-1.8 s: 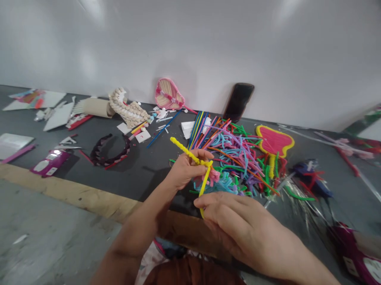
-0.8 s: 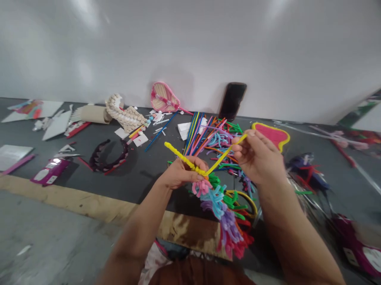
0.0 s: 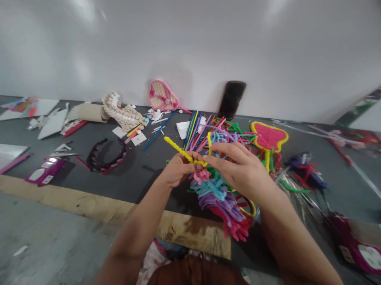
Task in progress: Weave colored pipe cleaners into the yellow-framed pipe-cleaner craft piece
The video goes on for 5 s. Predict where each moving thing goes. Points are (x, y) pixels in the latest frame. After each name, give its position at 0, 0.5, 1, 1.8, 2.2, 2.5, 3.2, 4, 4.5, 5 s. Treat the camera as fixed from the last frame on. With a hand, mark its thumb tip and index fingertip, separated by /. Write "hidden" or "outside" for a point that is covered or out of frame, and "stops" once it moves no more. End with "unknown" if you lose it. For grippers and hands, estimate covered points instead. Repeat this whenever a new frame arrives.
multicolored pipe-cleaner craft piece: (214, 195) (215, 200) (215, 200) (215, 198) (215, 198) (214, 196) (215, 196) (211, 199) (211, 197) (209, 187)
yellow pipe cleaner: (210, 147) (208, 164) (212, 163) (211, 161) (211, 161) (209, 160) (209, 160) (210, 158) (205, 172) (201, 184)
left hand: (204, 167)/(202, 162) (203, 178)/(199, 168) (201, 177)/(198, 168) (203, 173)/(196, 163) (203, 172)/(197, 163) (201, 173)/(198, 163) (208, 168)/(201, 162) (208, 168)/(202, 162) (206, 168)/(199, 160) (205, 165)/(197, 160)
right hand: (221, 162)/(204, 161) (216, 155)/(211, 157) (217, 156)/(217, 156) (211, 153)/(215, 153) (209, 156)/(216, 154) (209, 156)/(214, 157) (215, 170)/(207, 172) (212, 174)/(206, 175) (221, 182)/(211, 190) (223, 201)/(205, 215)

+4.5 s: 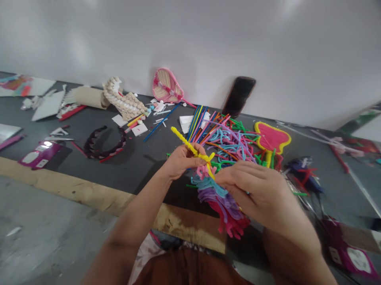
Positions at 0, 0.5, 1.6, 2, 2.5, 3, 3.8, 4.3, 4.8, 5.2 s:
multicolored pipe-cleaner craft piece: (212, 192) (211, 183) (221, 197) (222, 197) (219, 191) (219, 201) (202, 188) (207, 188) (209, 183) (213, 184)
yellow pipe cleaner: (210, 168) (206, 179) (232, 162) (220, 156) (221, 157) (207, 167) (216, 157) stops
left hand: (210, 163)/(202, 156) (209, 161)/(200, 155) (207, 175)/(211, 166) (207, 175)/(207, 169) (209, 163)/(204, 160) (206, 174)/(203, 164) (213, 165)/(194, 133) (208, 165)/(201, 145) (203, 160)/(199, 144) (207, 165)/(201, 146)
right hand: (226, 179)/(215, 186) (229, 198)/(211, 211) (255, 148)/(256, 148) (231, 139)/(232, 141) (241, 155)/(236, 147) (212, 163)/(210, 167) (213, 158)/(208, 160) (209, 162)/(204, 161) (218, 161)/(214, 163) (227, 150)/(216, 146)

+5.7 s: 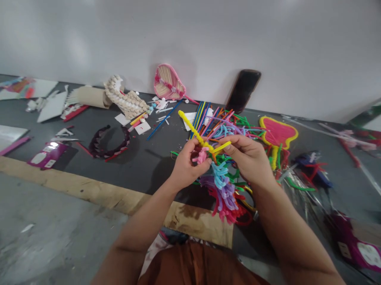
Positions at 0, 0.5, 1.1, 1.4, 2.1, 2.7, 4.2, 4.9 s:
multicolored pipe-cleaner craft piece: (220, 180) (217, 181) (220, 181) (219, 181) (218, 186) (204, 159) (213, 183) (219, 179)
yellow pipe cleaner: (220, 147) (216, 152) (216, 152) (216, 151) (213, 152) (202, 169) (218, 165) (235, 146)
left hand: (212, 162)/(207, 142) (211, 160)/(206, 142) (211, 160)/(205, 142) (211, 159)/(204, 142) (208, 158)/(201, 145) (212, 161)/(203, 144) (213, 163)/(204, 146) (217, 168)/(202, 147)
right hand: (221, 145)/(219, 143) (214, 152)/(207, 153) (215, 153)/(219, 153) (219, 155)/(216, 146) (211, 168)/(216, 166) (206, 186)/(200, 195) (214, 166)/(210, 169) (225, 154)/(223, 150)

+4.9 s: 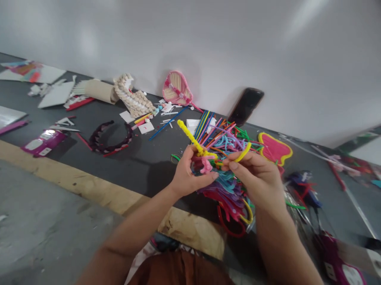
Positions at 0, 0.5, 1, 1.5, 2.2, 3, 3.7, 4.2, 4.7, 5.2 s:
multicolored pipe-cleaner craft piece: (220, 186) (217, 190) (219, 190) (220, 192) (220, 193) (217, 200) (217, 202) (218, 199) (213, 180) (222, 200)
yellow pipe cleaner: (239, 157) (230, 170) (233, 174) (231, 160) (236, 165) (224, 187) (220, 187) (210, 195) (214, 204) (232, 167)
left hand: (219, 176)/(207, 154) (211, 164)/(204, 156) (210, 166)/(203, 160) (208, 170)/(202, 163) (208, 164)/(201, 161) (206, 167)/(202, 164) (207, 172)/(203, 167) (207, 169)/(203, 166) (207, 173)/(204, 168) (206, 182)/(199, 168)
right hand: (229, 163)/(227, 159) (219, 174)/(215, 174) (225, 176)/(223, 177) (227, 159)/(226, 159) (227, 166)/(226, 168) (224, 178)/(215, 178) (215, 172)/(212, 176) (219, 176)/(212, 174) (217, 188)/(209, 192) (225, 170)/(223, 173)

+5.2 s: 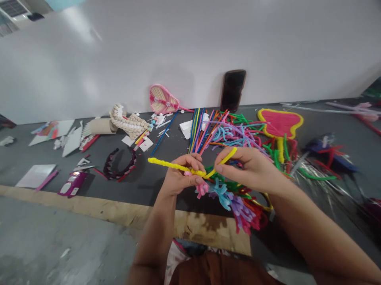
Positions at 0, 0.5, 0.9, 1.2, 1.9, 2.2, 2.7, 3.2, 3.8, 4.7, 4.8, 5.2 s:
yellow pipe cleaner: (222, 162) (214, 159) (213, 161) (208, 166) (209, 169) (208, 169) (209, 167) (210, 167) (209, 171) (211, 188) (211, 188) (216, 178)
left hand: (203, 183)/(195, 171) (205, 184)/(199, 174) (203, 178)/(198, 169) (204, 180)/(200, 170) (204, 180)/(200, 171) (204, 177)/(199, 169) (205, 174)/(200, 167) (207, 174)/(202, 167) (208, 172)/(204, 168) (207, 176)/(202, 170) (206, 176)/(207, 165) (207, 175)/(209, 170)
right hand: (216, 166)/(216, 170) (207, 167)/(211, 170) (220, 161)/(210, 157) (217, 160)/(210, 162) (208, 167)/(208, 165) (213, 167)/(203, 162) (212, 181)/(206, 182) (211, 177)/(210, 181) (222, 175)/(218, 182) (223, 188)/(217, 196) (224, 188)/(219, 196) (230, 178)/(228, 185)

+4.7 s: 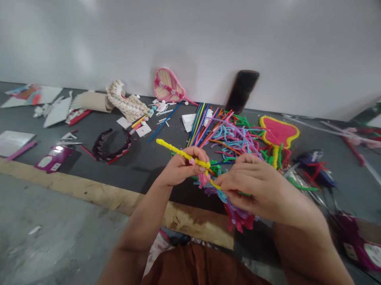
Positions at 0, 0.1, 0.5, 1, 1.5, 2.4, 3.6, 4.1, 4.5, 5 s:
yellow pipe cleaner: (213, 182) (213, 182) (220, 173) (213, 160) (215, 165) (212, 164) (210, 165) (210, 163) (211, 165) (208, 168)
left hand: (208, 170)/(203, 164) (208, 170)/(208, 160) (208, 170)/(210, 165) (208, 173)/(209, 170) (206, 168)/(206, 163) (206, 171)/(206, 165) (203, 171)/(202, 164) (206, 171)/(203, 162) (206, 169)/(203, 162) (207, 172)/(203, 165)
right hand: (224, 184)/(217, 191) (226, 184)/(219, 191) (234, 175)/(232, 182) (218, 149)/(218, 152) (227, 164)/(218, 163) (218, 163)/(212, 165) (216, 163)/(211, 159) (212, 171)/(217, 176) (215, 174)/(216, 182) (216, 167)/(214, 174)

